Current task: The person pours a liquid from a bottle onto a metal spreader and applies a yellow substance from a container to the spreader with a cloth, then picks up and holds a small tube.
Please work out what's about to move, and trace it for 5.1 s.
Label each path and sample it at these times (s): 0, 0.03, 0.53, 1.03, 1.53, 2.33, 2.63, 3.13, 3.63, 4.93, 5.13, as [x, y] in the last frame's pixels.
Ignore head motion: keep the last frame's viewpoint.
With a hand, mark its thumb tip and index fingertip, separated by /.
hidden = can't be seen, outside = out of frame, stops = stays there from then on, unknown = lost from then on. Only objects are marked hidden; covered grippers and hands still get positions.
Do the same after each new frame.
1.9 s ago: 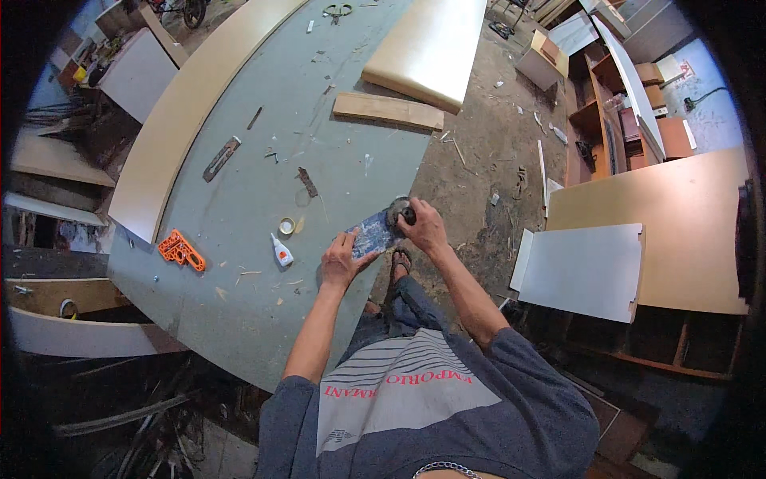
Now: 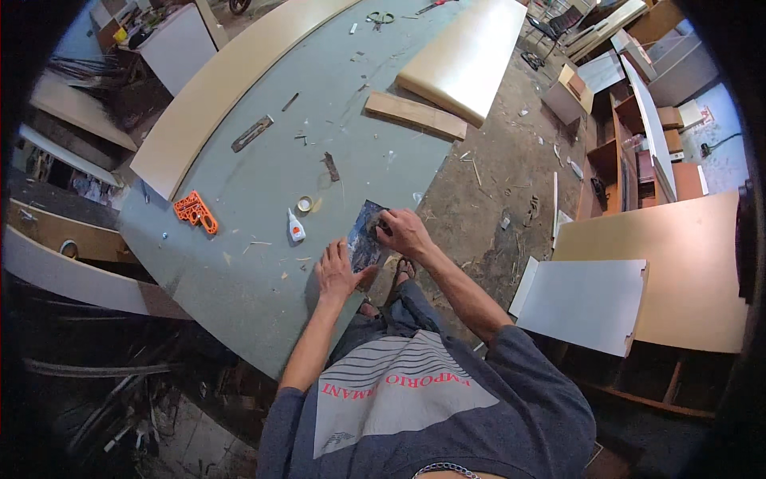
round yellow sanding pad with black knob: [378, 225] [379, 226] [399, 236] [410, 227] [425, 226] [413, 231] [426, 221] [408, 225] [394, 221] [387, 236] [383, 223]
worn blue rectangular sheet: [365, 237] [366, 238] [381, 242] [383, 242] [384, 242] [378, 240] [379, 240] [377, 241] [375, 242] stops
left hand: [373, 268]/[342, 239] [374, 269]/[344, 239] [382, 275]/[362, 240] stops
right hand: [383, 231]/[388, 220] [382, 231]/[388, 220] [399, 239]/[406, 230] [404, 237]/[413, 232] [424, 230]/[432, 226] [410, 237]/[413, 225] [423, 224]/[427, 215] [403, 232]/[406, 223] [389, 225]/[393, 216] [386, 236]/[389, 227] [382, 227]/[387, 217]

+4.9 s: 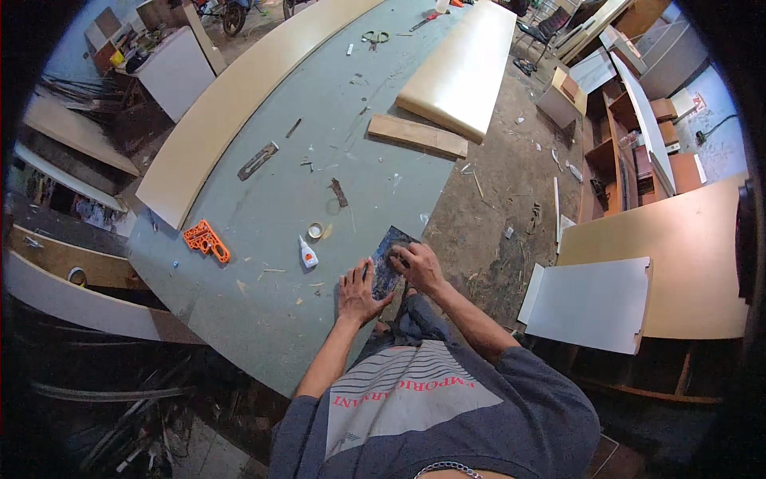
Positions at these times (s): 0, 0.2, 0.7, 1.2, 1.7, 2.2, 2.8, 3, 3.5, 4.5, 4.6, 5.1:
round yellow sanding pad with black knob: [397, 257] [392, 244] [389, 240] [409, 229] [405, 245] [410, 256] [450, 248] [449, 248] [443, 234] [408, 234] [400, 241] [413, 230]
right hand: [397, 257]/[399, 248] [392, 248]/[396, 239] [387, 244]/[390, 236] [404, 232]/[407, 225] [400, 248]/[405, 238] [404, 255]/[412, 248] [445, 244]/[454, 241] [454, 242]/[457, 242] [449, 232]/[438, 227] [406, 236]/[412, 230] [397, 245]/[404, 237] [407, 237]/[413, 229]

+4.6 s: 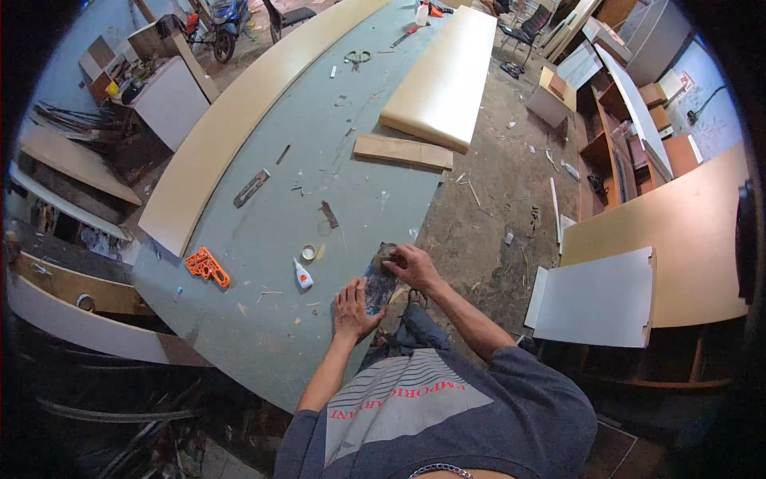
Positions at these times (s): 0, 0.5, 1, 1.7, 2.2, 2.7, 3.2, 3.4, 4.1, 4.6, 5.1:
round yellow sanding pad with black knob: [388, 257] [400, 246] [395, 261] [436, 223] [390, 193] [397, 192] stops
small white glue bottle: [303, 275] [303, 275] [303, 275] [303, 275] [303, 275] [303, 275] [297, 280] [285, 283] [297, 284] [299, 286] [285, 330]
small roll of tape: [308, 253] [308, 253] [308, 253] [308, 253] [308, 253] [308, 253] [308, 253] [308, 253] [340, 233] [395, 243] [439, 310]
worn blue rectangular sheet: [381, 280] [383, 278] [381, 280] [388, 276] [382, 276] [365, 243] [365, 253] stops
left hand: [384, 309]/[362, 279] [385, 309]/[364, 281] [385, 308]/[365, 288] [385, 307]/[366, 289] [382, 309]/[362, 292] [378, 281]/[350, 273] [304, 282]/[279, 286] [293, 285]/[273, 287] [303, 283]/[293, 282] [308, 279]/[300, 282] [284, 323]/[293, 321]
right hand: [388, 262]/[395, 253] [398, 253]/[403, 245] [394, 266]/[399, 256] [436, 223]/[439, 217] [401, 196]/[398, 191] [424, 204]/[417, 200] [416, 214]/[410, 212] [374, 238]/[366, 230] [338, 239]/[337, 226] [396, 239]/[399, 239] [440, 310]/[444, 307]

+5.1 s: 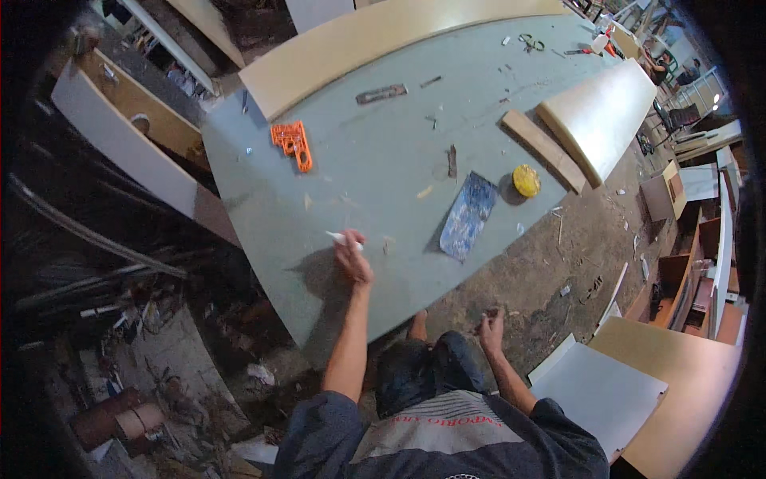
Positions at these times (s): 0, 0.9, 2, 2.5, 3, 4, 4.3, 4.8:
small white glue bottle: [347, 241] [326, 422] [350, 343] [445, 336] [554, 319] [652, 213] [688, 195] [701, 173]
small roll of tape: [491, 314] [414, 336] hidden hidden hidden hidden hidden hidden
left hand: [348, 233]/[357, 237] [332, 420]/[326, 419] [359, 339]/[351, 340] [439, 341]/[447, 317] [476, 325]/[486, 296] [524, 243]/[535, 232] [520, 232]/[524, 220] [520, 235]/[520, 224]
right hand: [490, 313]/[494, 313] [403, 330]/[414, 325] [458, 399]/[465, 396] [481, 343]/[484, 333] [540, 316]/[544, 314] [646, 219]/[650, 219] [681, 198]/[682, 197] [695, 174]/[697, 171]

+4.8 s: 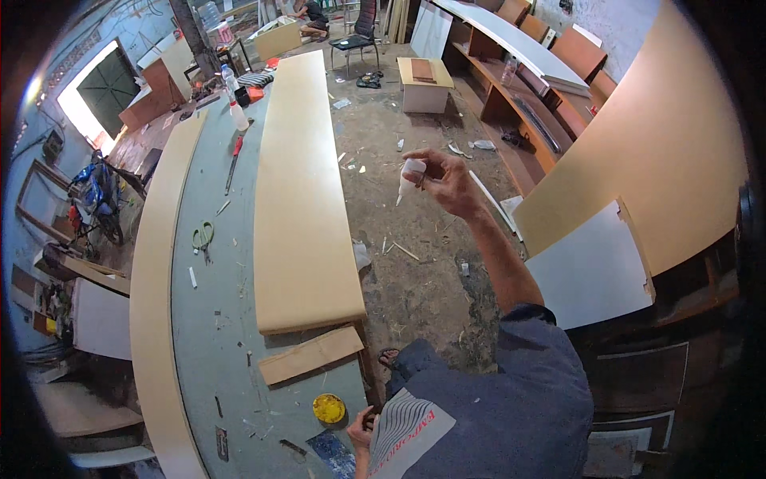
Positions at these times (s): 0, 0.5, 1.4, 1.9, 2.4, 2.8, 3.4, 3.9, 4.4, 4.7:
small white glue bottle: [409, 178] [397, 165] [397, 61] [405, 42] [354, 80] [70, 89] hidden hidden hidden hidden
left hand: [378, 415]/[369, 407] [377, 416]/[370, 408] [374, 412]/[367, 407] [375, 412]/[369, 405] [375, 410]/[369, 405] [376, 407]/[368, 402] [388, 415]/[375, 410] [413, 425]/[400, 420] unknown
right hand: [406, 176]/[404, 160] [400, 159]/[396, 146] [417, 79]/[421, 84] [418, 62]/[422, 70] [359, 83]/[370, 89] [90, 87]/[104, 49] unknown

